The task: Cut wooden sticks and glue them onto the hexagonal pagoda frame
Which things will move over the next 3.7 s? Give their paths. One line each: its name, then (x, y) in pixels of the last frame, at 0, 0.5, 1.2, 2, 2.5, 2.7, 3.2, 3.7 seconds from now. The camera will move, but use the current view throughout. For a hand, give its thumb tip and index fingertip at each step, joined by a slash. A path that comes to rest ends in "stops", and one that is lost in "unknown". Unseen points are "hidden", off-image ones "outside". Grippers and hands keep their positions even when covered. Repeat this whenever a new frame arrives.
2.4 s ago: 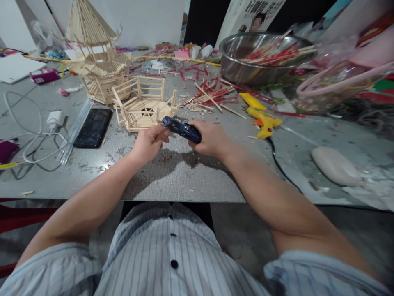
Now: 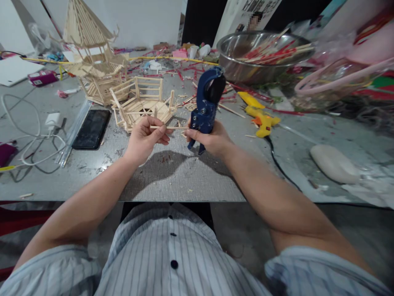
dark blue hand cutter: (206, 110) (191, 120) (184, 126) stops
left hand: (168, 125)/(160, 129) (170, 137)/(171, 140) (168, 132)/(169, 137) (171, 131)/(164, 140) (168, 133)/(176, 131) stops
right hand: (181, 131)/(187, 130) (184, 139)/(183, 128) (189, 139)/(183, 119) (189, 139)/(183, 121) (189, 140)/(182, 123) (189, 140)/(181, 123) (189, 141)/(182, 125) (188, 140)/(183, 128)

